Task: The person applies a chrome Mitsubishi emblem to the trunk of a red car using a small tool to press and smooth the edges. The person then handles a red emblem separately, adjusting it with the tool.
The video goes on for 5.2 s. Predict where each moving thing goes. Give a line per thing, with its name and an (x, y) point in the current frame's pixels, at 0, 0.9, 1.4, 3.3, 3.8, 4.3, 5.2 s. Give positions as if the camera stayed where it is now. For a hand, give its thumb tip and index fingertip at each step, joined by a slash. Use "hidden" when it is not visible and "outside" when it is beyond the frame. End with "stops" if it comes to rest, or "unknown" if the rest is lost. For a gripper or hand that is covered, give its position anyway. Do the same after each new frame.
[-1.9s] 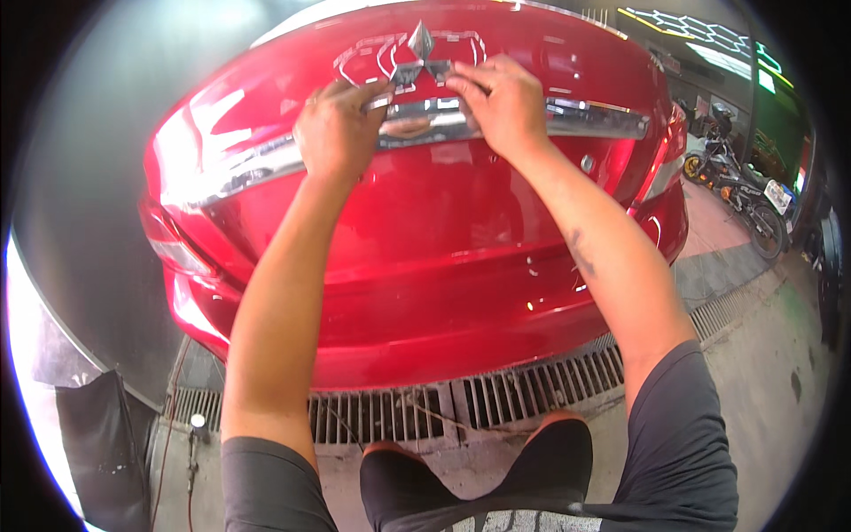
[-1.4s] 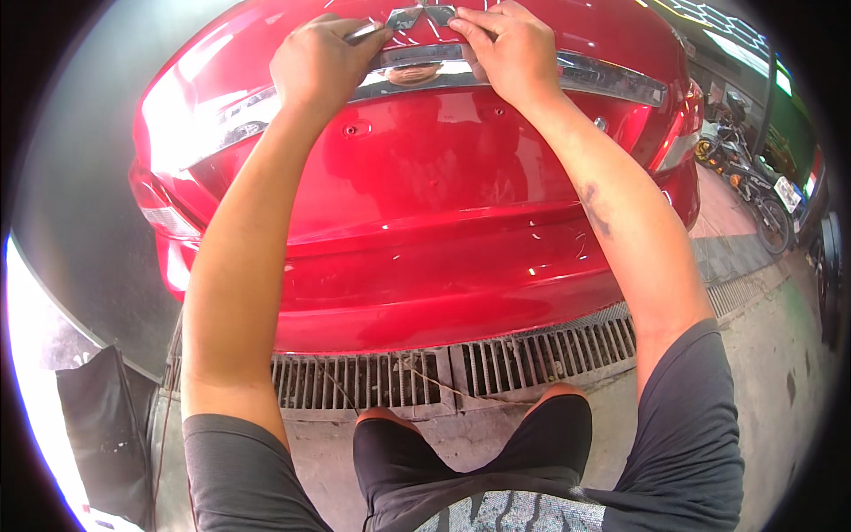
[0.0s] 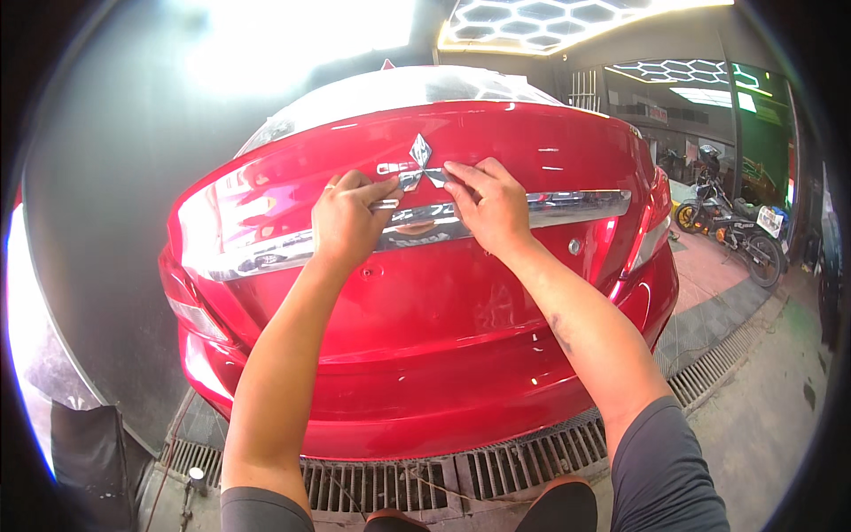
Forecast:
small slim metal tool: (386, 203) (387, 203) (422, 402) (405, 387) stops
left hand: (394, 196)/(393, 182) (396, 197)/(393, 184) (431, 372)/(423, 381) (412, 384)/(406, 384) stops

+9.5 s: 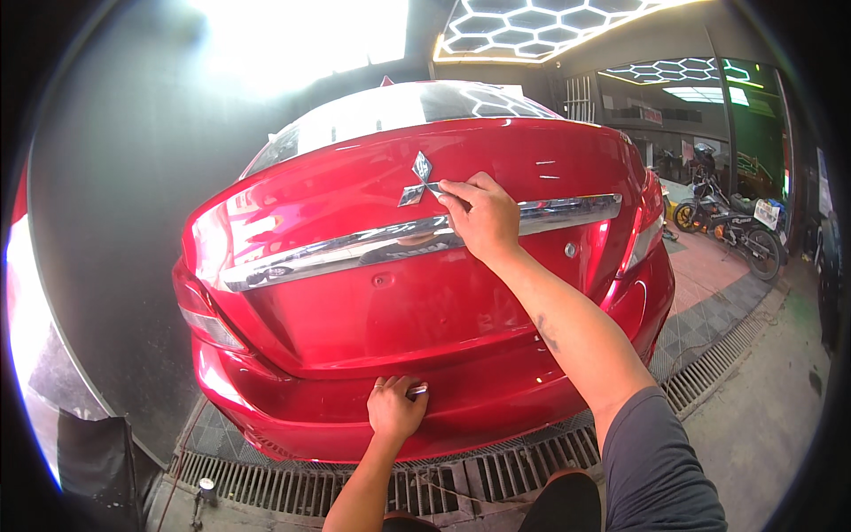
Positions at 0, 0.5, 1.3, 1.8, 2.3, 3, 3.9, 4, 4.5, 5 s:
chrome Mitsubishi emblem with red backing: (424, 184) (425, 183) (427, 181) (427, 180) (429, 178) (426, 173) (444, 167) stops
small slim metal tool: (416, 390) (418, 390) (420, 391) (422, 394) (424, 394) (422, 393) (434, 399) stops
right hand: (444, 197)/(444, 186) (456, 212)/(446, 192) (439, 197)/(444, 189) (437, 193)/(444, 186) (435, 184)/(435, 174) (435, 180)/(434, 171) (469, 176)/(441, 163) stops

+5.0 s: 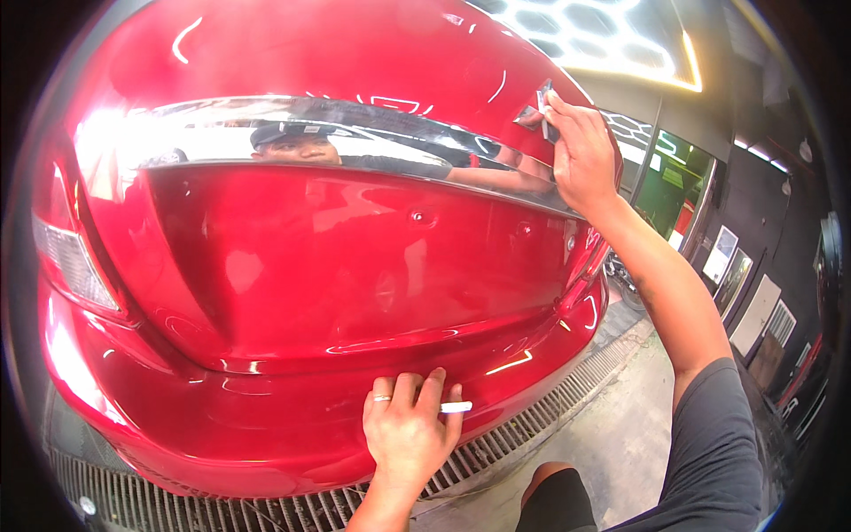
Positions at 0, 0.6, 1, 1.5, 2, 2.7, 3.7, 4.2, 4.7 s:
chrome Mitsubishi emblem with red backing: (541, 112) (518, 110) (516, 107) (509, 108) (507, 109) (509, 110) (506, 113) (507, 114) (512, 116)
small slim metal tool: (455, 407) (406, 406) (402, 401) (394, 399) (397, 399) (397, 399) (392, 400) (394, 399) (400, 401)
left hand: (450, 390)/(438, 374) (412, 390)/(396, 357) (401, 386)/(378, 345) (396, 387)/(369, 342) (397, 387)/(375, 342) (398, 386)/(376, 342) (390, 387)/(375, 344) (392, 386)/(377, 343) (399, 386)/(381, 346)
right hand: (564, 137)/(546, 109) (526, 134)/(525, 108) (521, 134)/(522, 105) (526, 133)/(518, 106) (538, 134)/(516, 105) (523, 139)/(520, 117) (522, 143)/(517, 116) (522, 144)/(519, 119) (528, 145)/(526, 127)

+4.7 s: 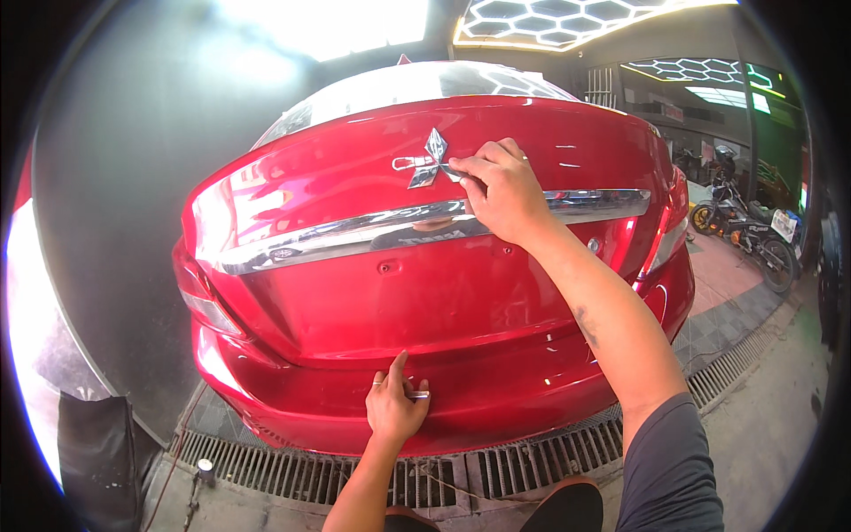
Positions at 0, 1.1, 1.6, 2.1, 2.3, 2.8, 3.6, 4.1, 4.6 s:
chrome Mitsubishi emblem with red backing: (437, 162) (439, 163) (439, 162) (440, 162) (439, 163) (561, 199) (557, 196) (553, 192) (488, 221)
right hand: (468, 178)/(455, 165) (467, 183)/(457, 164) (465, 180)/(456, 162) (460, 181)/(456, 159) (461, 180)/(458, 160) (573, 236)/(549, 208) (568, 228)/(550, 204) (566, 227)/(546, 201) (504, 246)/(526, 188)

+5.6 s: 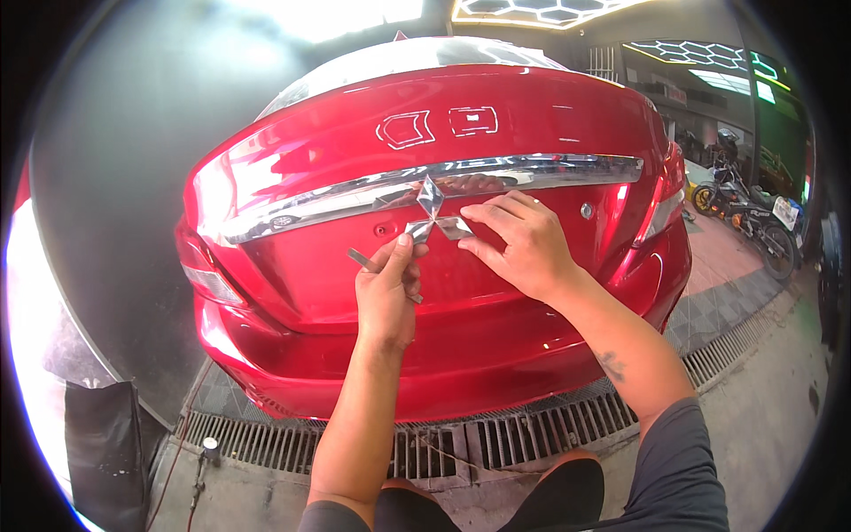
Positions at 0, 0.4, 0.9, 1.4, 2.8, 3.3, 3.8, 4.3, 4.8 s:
chrome Mitsubishi emblem with red backing: (433, 218) (430, 217) (464, 118) (417, 133) (416, 133) (414, 134) (415, 134) (419, 136) (416, 127)
small slim metal tool: (367, 263) (363, 262) (388, 328) (395, 344) (399, 194) (401, 195) (403, 197) (405, 198) (356, 159)
left hand: (401, 236)/(414, 238) (398, 236)/(411, 233) (391, 314)/(385, 312) (387, 331)/(385, 318) (395, 200)/(392, 149) (396, 202)/(390, 149) (395, 202)/(390, 147) (408, 194)/(384, 148) (401, 149)/(404, 155)
right hand: (464, 244)/(464, 212) (459, 238)/(453, 210) (477, 148)/(480, 125) (441, 151)/(438, 130) (439, 148)/(438, 131) (444, 156)/(434, 141) (441, 148)/(432, 130) (435, 151)/(439, 137) (432, 146)/(440, 139)

